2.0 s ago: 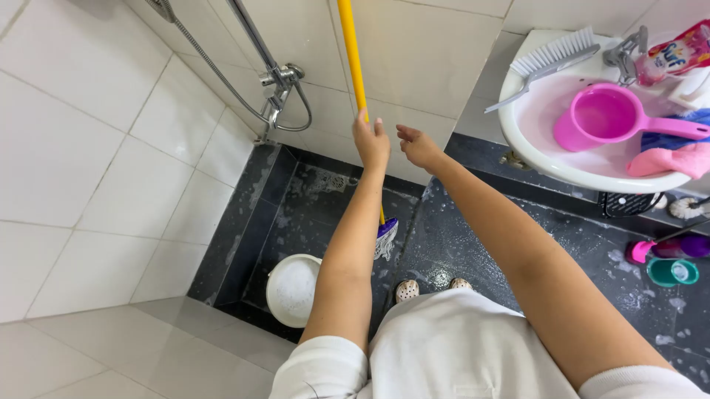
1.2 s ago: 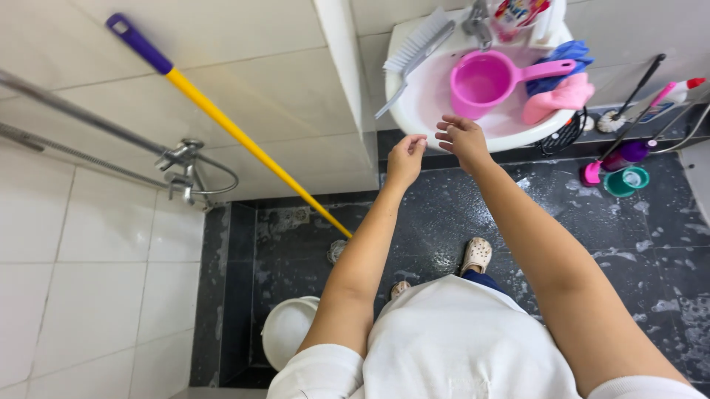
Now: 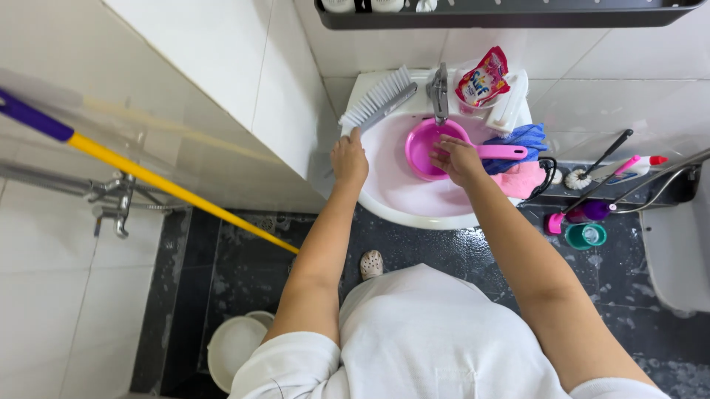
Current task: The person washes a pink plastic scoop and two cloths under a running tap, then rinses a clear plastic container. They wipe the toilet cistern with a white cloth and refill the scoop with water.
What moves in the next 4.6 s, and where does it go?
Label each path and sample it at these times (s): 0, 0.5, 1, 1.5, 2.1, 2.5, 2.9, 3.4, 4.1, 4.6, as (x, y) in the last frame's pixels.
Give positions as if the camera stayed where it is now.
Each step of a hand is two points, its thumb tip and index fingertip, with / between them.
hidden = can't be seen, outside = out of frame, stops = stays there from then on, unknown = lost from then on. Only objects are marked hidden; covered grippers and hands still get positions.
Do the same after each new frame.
grey hand brush with white bristles: (372, 113) (398, 172) (433, 195) (428, 125) stops
left hand: (363, 150)/(357, 128) (371, 213)/(375, 194) (394, 202)/(402, 196) (465, 146)/(465, 136) (446, 92)/(438, 85) (448, 121)/(451, 121) (444, 96)/(450, 92) (430, 105)/(438, 106) (435, 95)/(435, 93) (447, 113)/(457, 121)
right hand: (444, 142)/(439, 134) (473, 145)/(469, 139) (485, 137)/(477, 136) (476, 145)/(469, 145) (465, 121)/(458, 113) (480, 128)/(480, 113) (473, 120)/(467, 112) (463, 127)/(460, 119) (465, 127)/(465, 115) (480, 129)/(474, 121)

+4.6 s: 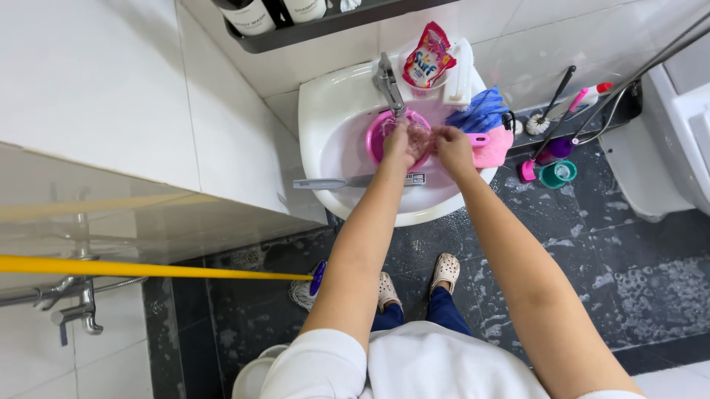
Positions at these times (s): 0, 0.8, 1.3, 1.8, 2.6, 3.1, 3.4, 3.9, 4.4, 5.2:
grey hand brush with white bristles: (361, 182) (361, 182) (294, 244) (302, 204) (276, 257) stops
pink plastic scoop: (397, 137) (370, 153) (287, 208) (222, 214) (251, 231) (256, 242) (206, 289) (284, 285) (274, 317) (289, 296)
left hand: (405, 119)/(416, 126) (365, 148)/(361, 153) (314, 159)/(315, 145) (291, 129)/(281, 98) (324, 162)/(324, 144) (356, 168)/(337, 136) (355, 166)/(329, 135) (364, 194)/(360, 176) (378, 186)/(373, 169) (369, 144)/(382, 146)
right hand: (437, 136)/(431, 129) (398, 177)/(396, 174) (370, 203)/(362, 184) (367, 147)/(367, 141) (390, 130)/(380, 137) (398, 139)/(383, 136) (395, 135)/(376, 139) (414, 149)/(397, 149) (415, 174)/(419, 178) (421, 165)/(427, 170)

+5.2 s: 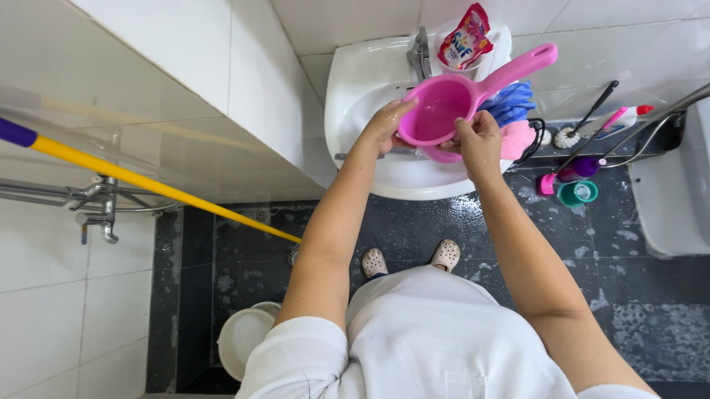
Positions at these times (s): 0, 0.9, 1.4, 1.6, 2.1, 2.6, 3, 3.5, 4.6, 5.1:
grey hand brush with white bristles: (394, 153) (394, 153) (394, 153) (394, 153) (371, 150) (348, 134) (391, 130) (403, 118) (407, 105) (426, 120)
pink plastic scoop: (439, 112) (381, 99) (342, 69) (337, 60) (393, 42) stops
blue striped cloth: (509, 102) (509, 102) (509, 102) (509, 102) (457, 125) (426, 146) (424, 157) stops
pink cloth: (517, 140) (517, 140) (517, 140) (485, 147) (480, 150) (467, 170) (417, 183) stops
chrome tap lever: (423, 42) (423, 42) (423, 42) (423, 42) (423, 42) (423, 42) (423, 42) (451, 45) (461, 47) (461, 47)
left hand: (406, 96)/(415, 102) (380, 126)/(378, 119) (354, 85)/(351, 88) (348, 76)/(351, 82) (389, 124)/(372, 116) (335, 128)/(339, 131) (382, 133)/(389, 123) (413, 140)/(413, 129) (397, 118)/(400, 103) (406, 124)/(411, 122)
right hand: (460, 118)/(465, 123) (421, 70)/(420, 72) (418, 158)/(417, 154) (431, 146)/(428, 139) (445, 157)/(449, 135) (410, 182)/(421, 165) (432, 90)/(430, 81) (450, 68)/(450, 65) (411, 127)/(409, 106) (438, 141)/(432, 125)

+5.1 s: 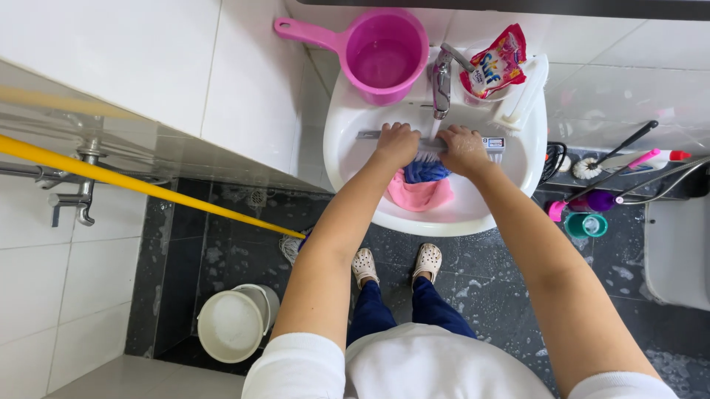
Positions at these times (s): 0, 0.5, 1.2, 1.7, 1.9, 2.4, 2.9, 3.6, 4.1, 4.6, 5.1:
grey hand brush with white bristles: (429, 143) (407, 146) (396, 167) (397, 208) (384, 199) (362, 131) (441, 91) stops
blue striped cloth: (425, 171) (425, 171) (425, 171) (425, 171) (425, 171) (425, 171) (431, 186) (429, 194) (424, 161) (440, 161) (439, 156)
left hand: (410, 142)/(415, 139) (388, 155)/(399, 145) (378, 172)/(388, 154) (373, 198)/(378, 178) (371, 172)/(373, 149) (348, 113)/(347, 97) (427, 167)/(427, 157) (447, 142)/(455, 147) (407, 129)/(407, 123) (438, 130)/(431, 137) (429, 114)/(420, 122)
right hand: (443, 158)/(437, 141) (410, 150)/(420, 133) (411, 148)/(410, 142) (479, 134)/(474, 125) (448, 154)/(445, 142) (417, 155)/(414, 141) (445, 175)/(445, 166) (428, 183)/(437, 174) (437, 140)/(430, 125) (458, 135)/(448, 141) (435, 119)/(428, 126)

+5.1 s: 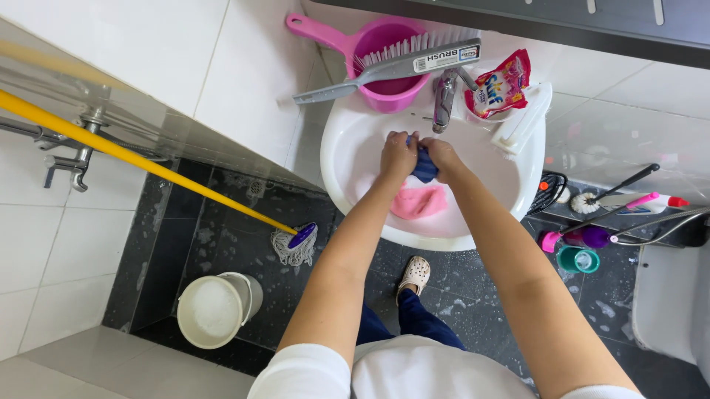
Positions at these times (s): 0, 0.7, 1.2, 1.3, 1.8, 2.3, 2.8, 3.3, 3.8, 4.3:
blue striped cloth: (423, 162) (393, 170) (393, 170) (393, 170) (414, 189) (408, 212) (409, 215) (435, 233) stops
pink cloth: (418, 202) (418, 202) (418, 202) (418, 202) (418, 202) (434, 197) (405, 211) (404, 211) (398, 209) (392, 217)
left hand: (416, 130)/(408, 137) (441, 163)/(443, 163) (456, 160)/(457, 163) (457, 174)/(459, 175) (397, 199)/(396, 191) (403, 229)/(405, 206) (407, 216)/(406, 196) (399, 202)/(395, 180) (398, 212)/(395, 196) (406, 203)/(403, 203)
right hand: (422, 136)/(416, 142) (449, 145)/(445, 145) (423, 189)/(416, 187) (415, 185)/(414, 174) (412, 193)/(416, 190) (448, 191)/(455, 181) (428, 188)/(431, 188) (414, 185)/(415, 178) (436, 185)/(422, 185) (425, 199)/(417, 199)

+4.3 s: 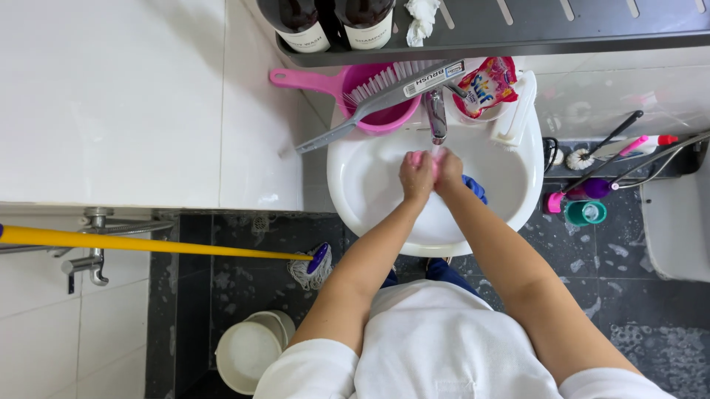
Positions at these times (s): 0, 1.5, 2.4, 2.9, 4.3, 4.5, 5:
pink cloth: (427, 164) (425, 163) (451, 158) (439, 159) (401, 157) (404, 164) (387, 157)
left hand: (431, 154)/(426, 156) (448, 111)/(456, 133) (436, 152)/(440, 150) (393, 149)/(393, 147) (375, 141)/(376, 132) (409, 140)/(412, 136) (398, 115)/(408, 123)
right hand: (445, 150)/(437, 151) (440, 153)/(421, 155) (443, 149)/(438, 155) (464, 129)/(457, 134) (415, 147)/(424, 152) (408, 144)/(417, 141) (405, 149)/(417, 150)

